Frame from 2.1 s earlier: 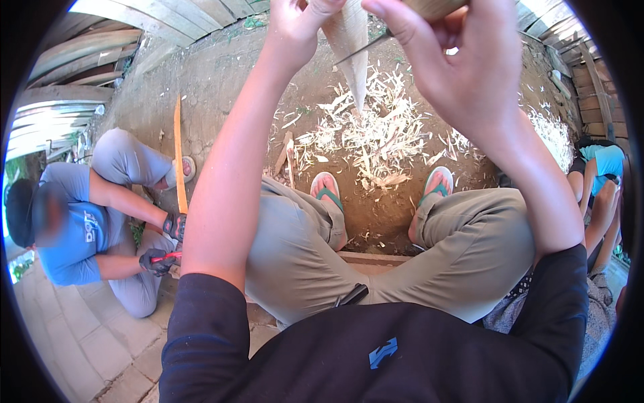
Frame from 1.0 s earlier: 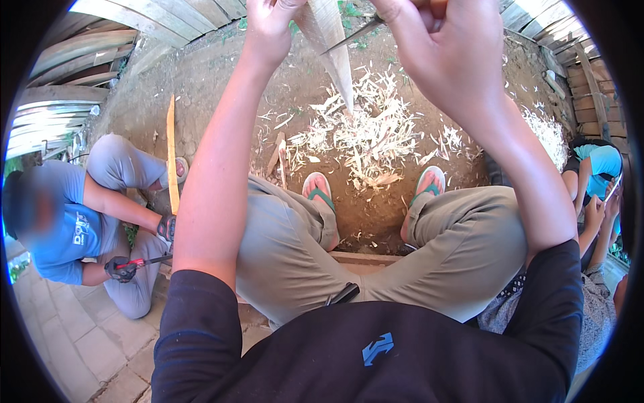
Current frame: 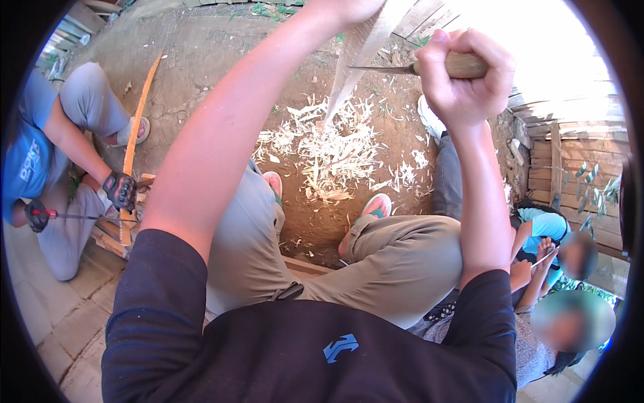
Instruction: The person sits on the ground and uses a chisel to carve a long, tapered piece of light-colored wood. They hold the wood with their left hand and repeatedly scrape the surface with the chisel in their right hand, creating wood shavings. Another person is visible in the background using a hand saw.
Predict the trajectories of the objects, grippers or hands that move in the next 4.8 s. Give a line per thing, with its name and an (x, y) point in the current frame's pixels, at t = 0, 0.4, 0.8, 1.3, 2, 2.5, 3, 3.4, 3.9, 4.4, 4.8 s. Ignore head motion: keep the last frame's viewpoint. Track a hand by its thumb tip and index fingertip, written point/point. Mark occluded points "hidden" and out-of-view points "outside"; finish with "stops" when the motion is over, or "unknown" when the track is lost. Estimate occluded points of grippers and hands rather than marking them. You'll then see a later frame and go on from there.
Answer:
long tapered light wood plank: (368, 35) (372, 50) (360, 55) (347, 50) (348, 51) (358, 62) (351, 61) (346, 55) (339, 59) (341, 57) (354, 58)
wooden-handled carving knife (chisel): (418, 69) (415, 75) (405, 85) (385, 77) (383, 82) (392, 81) (384, 90) (373, 87) (375, 84) (371, 84) (393, 80)
right hand: (433, 32)/(463, 33) (444, 34)/(472, 30) (414, 51)/(443, 53) (416, 40)/(433, 38) (410, 48)/(428, 54) (420, 48)/(453, 44) (421, 52)/(436, 46) (399, 55)/(416, 49) (400, 48)/(417, 43) (393, 52)/(405, 49) (413, 42)/(438, 45)

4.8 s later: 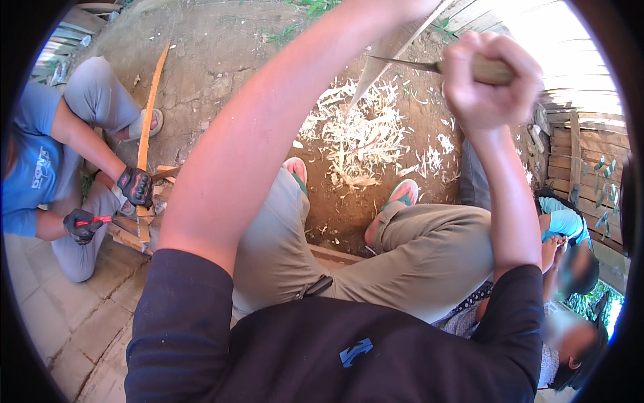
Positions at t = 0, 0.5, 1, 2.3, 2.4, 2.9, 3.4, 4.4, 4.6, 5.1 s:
long tapered light wood plank: (394, 40) (397, 41) (391, 37) (395, 41) (399, 39) (406, 38) (396, 35) (407, 23) (409, 14) (394, 1)
wooden-handled carving knife (chisel): (439, 68) (434, 69) (423, 70) (453, 66) (441, 64) (438, 74) (426, 69) (427, 64) (422, 68) (449, 89)
right hand: (457, 27)/(489, 34) (459, 32)/(490, 39) (431, 35)/(453, 33) (478, 28)/(518, 42) (468, 21)/(503, 29) (466, 37)/(496, 42) (440, 39)/(458, 36) (422, 40)/(432, 42) (418, 46)/(428, 53) (432, 69)/(436, 52)

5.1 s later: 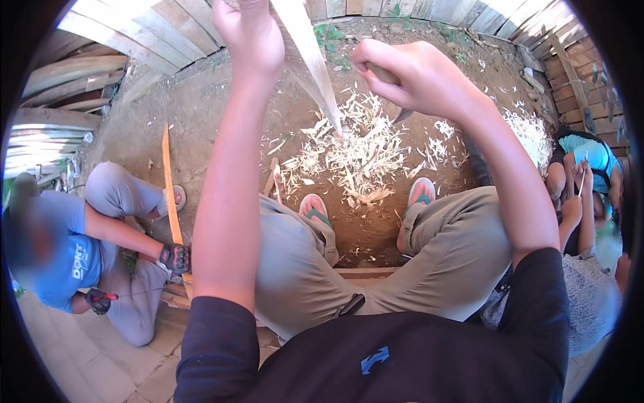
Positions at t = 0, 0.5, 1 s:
long tapered light wood plank: (298, 40) (270, 37) (239, 32)
wooden-handled carving knife (chisel): (392, 89) (411, 139) (386, 138)
left hand: outside outside (268, 14)/outside
right hand: (370, 78)/(362, 61) (394, 125)/(407, 109) (383, 151)/(387, 141)

